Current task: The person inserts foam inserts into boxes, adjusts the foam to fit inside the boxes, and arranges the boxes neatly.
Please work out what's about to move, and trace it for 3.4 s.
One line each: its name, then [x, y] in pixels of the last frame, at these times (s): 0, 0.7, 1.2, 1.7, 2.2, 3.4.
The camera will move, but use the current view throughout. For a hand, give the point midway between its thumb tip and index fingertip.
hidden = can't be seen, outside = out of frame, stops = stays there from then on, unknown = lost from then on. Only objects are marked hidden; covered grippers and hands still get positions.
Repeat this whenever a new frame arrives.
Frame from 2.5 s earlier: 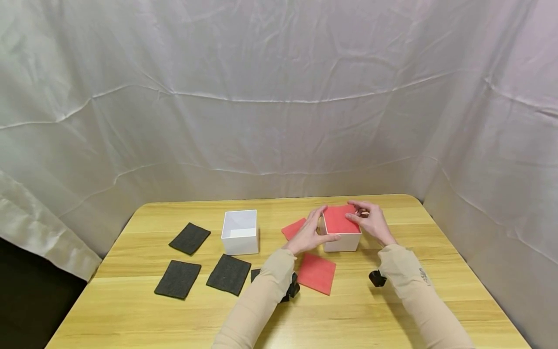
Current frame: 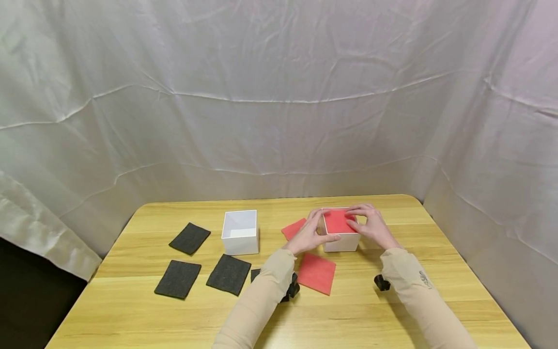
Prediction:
right hand: [348, 218] [348, 218] [347, 219] [347, 219] [347, 219] [362, 230]

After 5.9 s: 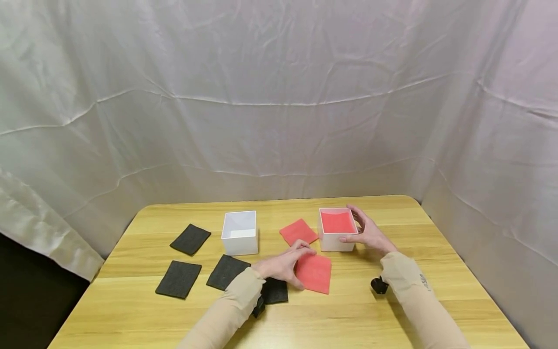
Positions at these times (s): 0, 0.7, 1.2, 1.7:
red foam square: [313, 272] [314, 258] [316, 236] [325, 222]
left hand: [313, 271] [311, 252] [310, 231] [319, 217]

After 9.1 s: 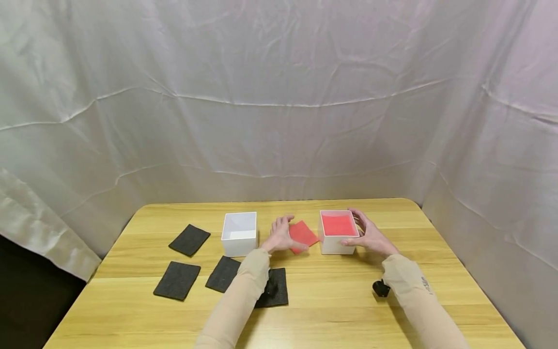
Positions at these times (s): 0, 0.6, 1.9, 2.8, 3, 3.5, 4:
red foam square: [301, 236] [300, 236] [301, 236] [299, 224] [298, 221] [301, 213] [312, 212]
left hand: [302, 232] [302, 235] [302, 234] [294, 219] [292, 214] [294, 207] [304, 205]

